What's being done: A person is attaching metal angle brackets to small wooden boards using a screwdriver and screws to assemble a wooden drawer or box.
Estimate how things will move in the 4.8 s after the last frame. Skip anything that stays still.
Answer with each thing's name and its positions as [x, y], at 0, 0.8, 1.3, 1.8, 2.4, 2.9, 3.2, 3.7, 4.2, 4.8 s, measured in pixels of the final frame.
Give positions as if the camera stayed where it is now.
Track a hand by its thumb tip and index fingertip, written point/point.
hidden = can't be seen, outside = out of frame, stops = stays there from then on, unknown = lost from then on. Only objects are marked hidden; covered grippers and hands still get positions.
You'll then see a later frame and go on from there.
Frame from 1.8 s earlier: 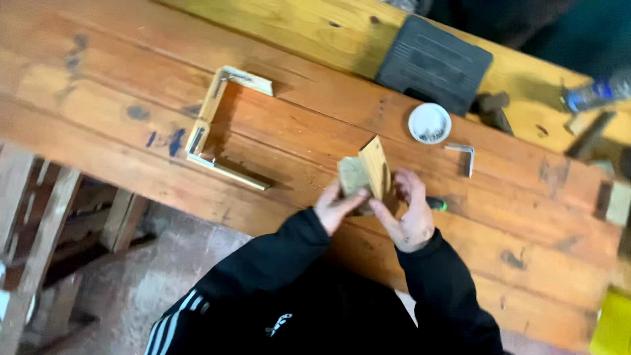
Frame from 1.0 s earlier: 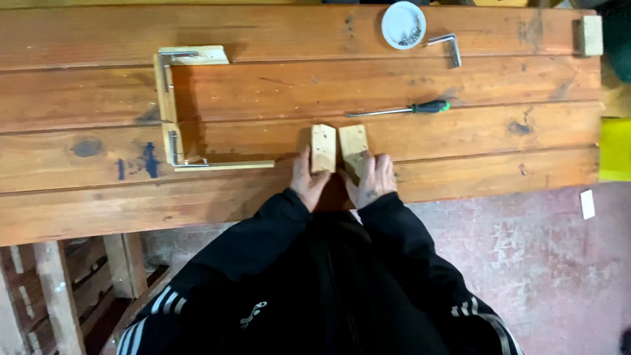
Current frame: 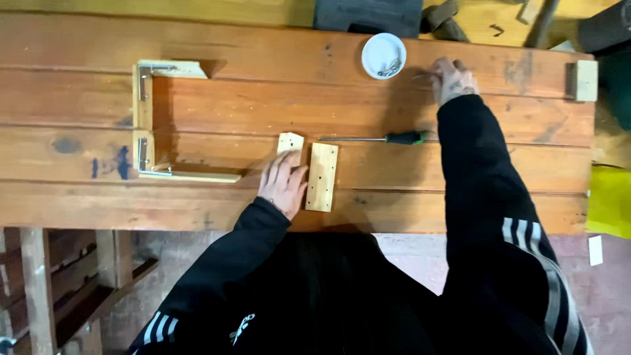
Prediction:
metal angle bracket: [408, 84] [324, 153] [321, 152] [333, 147] [320, 136] [320, 132] [319, 130] [318, 128] [322, 131] [314, 135]
small metal screw: hidden hidden hidden hidden hidden [393, 55] [346, 157] hidden hidden hidden
left hand: [306, 182]/[304, 167] [328, 212]/[325, 175] [319, 208]/[328, 167] [319, 209]/[333, 173] [327, 200]/[333, 158] [321, 198]/[330, 156] [324, 201]/[330, 158] [328, 195]/[328, 156] [320, 202]/[330, 143] [334, 190]/[334, 150]
right hand: [435, 78]/[434, 69] [335, 140]/[337, 137] [332, 143]/[333, 142] [348, 136]/[346, 135] [386, 58]/[398, 42] [399, 55]/[398, 57] [348, 153]/[347, 149] [332, 158]/[336, 158] [341, 162]/[346, 159] [342, 161]/[348, 175]

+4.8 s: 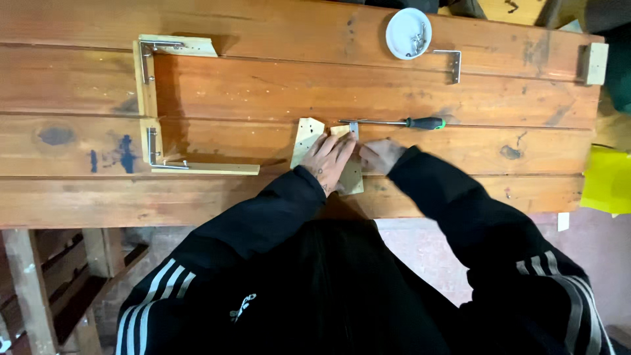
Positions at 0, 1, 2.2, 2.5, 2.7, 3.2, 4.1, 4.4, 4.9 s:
black and green screwdriver: [412, 122] [412, 122] [412, 122] [412, 122] [412, 122] [443, 129] [410, 130] [389, 137] [384, 145]
small metal screw: hidden [416, 47] hidden hidden hidden hidden [345, 133] hidden hidden
left hand: [352, 178]/[354, 138] [345, 184]/[350, 145] [343, 156]/[342, 156] [350, 168]/[342, 164] [348, 168]/[340, 163] [348, 145]/[347, 130] [347, 135]/[349, 132] stops
right hand: [359, 148]/[364, 162] [421, 40]/[418, 44] [345, 133]/[359, 130] [355, 133]/[354, 134] [341, 129]/[352, 116] [451, 139]/[469, 120] [416, 128]/[420, 117] [382, 137]/[402, 127] [377, 164]/[366, 156]

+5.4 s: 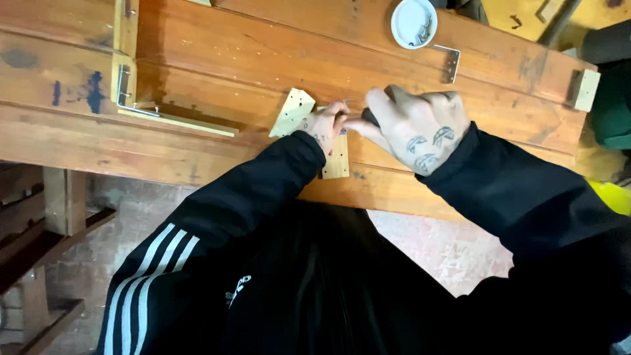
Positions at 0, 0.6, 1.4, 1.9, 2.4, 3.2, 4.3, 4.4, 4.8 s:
long wooden board: [337, 151] [336, 148] [338, 147] [338, 147] [339, 148] [380, 144] [416, 112] [415, 107] [420, 109]
short wooden board with angled end: [292, 112] [292, 112] [292, 112] [292, 112] [292, 112] [292, 112] [316, 118] stops
metal angle bracket: hidden [342, 107] [342, 106] [341, 107] [343, 107] [336, 96] [382, 144] [378, 142] [371, 142]
black and green screwdriver: [371, 116] [383, 107] [400, 133] [380, 131] [449, 115] [439, 115] stops
left hand: [342, 112]/[345, 110] [344, 132]/[347, 123] [345, 129]/[347, 126] [344, 128]/[345, 129] [344, 132]/[346, 125] [374, 144]/[395, 129] [323, 149]/[307, 121] [327, 152]/[310, 122] [317, 147]/[308, 124]
right hand: [346, 121]/[383, 103] [378, 117]/[387, 85] [408, 142]/[408, 129] [404, 138]/[391, 127] [455, 118]/[471, 107] [402, 149]/[418, 133] [392, 129]/[401, 121] [388, 126]/[400, 118] [381, 125]/[397, 115]

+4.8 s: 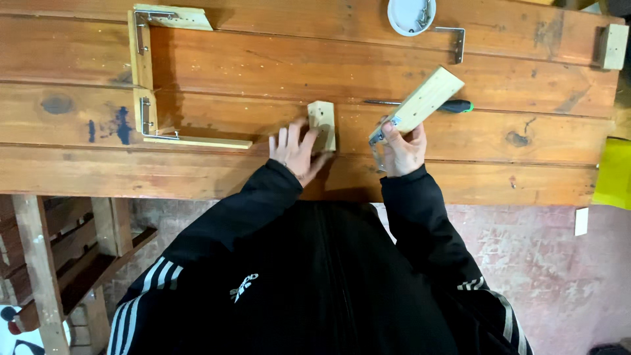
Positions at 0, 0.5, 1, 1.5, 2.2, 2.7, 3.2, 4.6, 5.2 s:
long wooden board: [422, 103] [430, 106] [432, 99] [379, 88] [364, 101] [363, 98] stops
short wooden board with angled end: [321, 126] [305, 71] [335, 90] [344, 132] [346, 135] [347, 134] [349, 132] [348, 135] [348, 125]
metal angle bracket: [377, 141] [381, 140] [383, 133] [346, 111] [339, 117] stops
left hand: [325, 153]/[314, 132] [314, 115]/[306, 98] [333, 125]/[325, 95] [334, 159]/[331, 150] [340, 161]/[334, 158] [343, 160]/[335, 152] [347, 158]/[339, 139] [346, 162]/[337, 142] [344, 161]/[334, 142]
right hand: [384, 123]/[399, 112] [391, 126]/[406, 114] [392, 118]/[408, 109] [348, 99]/[362, 87] [341, 108]/[350, 96] [336, 106]/[343, 94] [337, 104]/[345, 89] [433, 5]/outside [340, 131]/[340, 130]

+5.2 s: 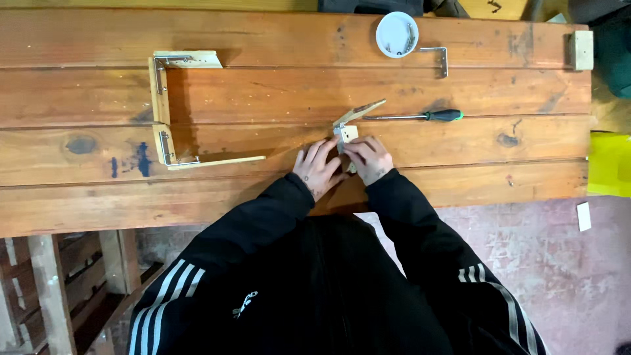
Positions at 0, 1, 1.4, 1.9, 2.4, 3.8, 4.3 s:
metal angle bracket: [338, 133] [338, 132] [337, 134] [335, 131] [339, 130] [342, 120] [340, 121]
right hand: [344, 147]/[343, 145] [343, 154]/[349, 148] [383, 128]/[381, 129] [378, 26]/[398, 20] [400, 111]/[401, 107] [336, 131]/[347, 132] [340, 132]/[341, 129]

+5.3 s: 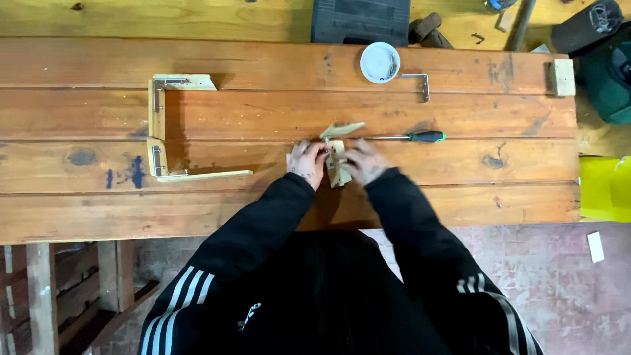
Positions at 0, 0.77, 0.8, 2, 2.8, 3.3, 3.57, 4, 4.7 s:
black and green screwdriver: [414, 137] [421, 162] [414, 159] [342, 142] [337, 145] [339, 150] [354, 147] [358, 139] [374, 155]
left hand: [327, 154]/[327, 150] [327, 154]/[332, 155] [327, 153]/[332, 154] [332, 155]/[329, 151] [332, 158]/[328, 155] [331, 157]/[327, 154] [330, 159]/[327, 155] [320, 168]/[324, 166] [331, 170]/[329, 166]
right hand: [347, 159]/[348, 155] [448, 160]/[464, 146] [438, 157]/[456, 143] [349, 141]/[353, 122] [340, 152]/[344, 134] [359, 152]/[350, 141] [347, 152]/[373, 143] [356, 140]/[372, 121] [386, 152]/[395, 142]

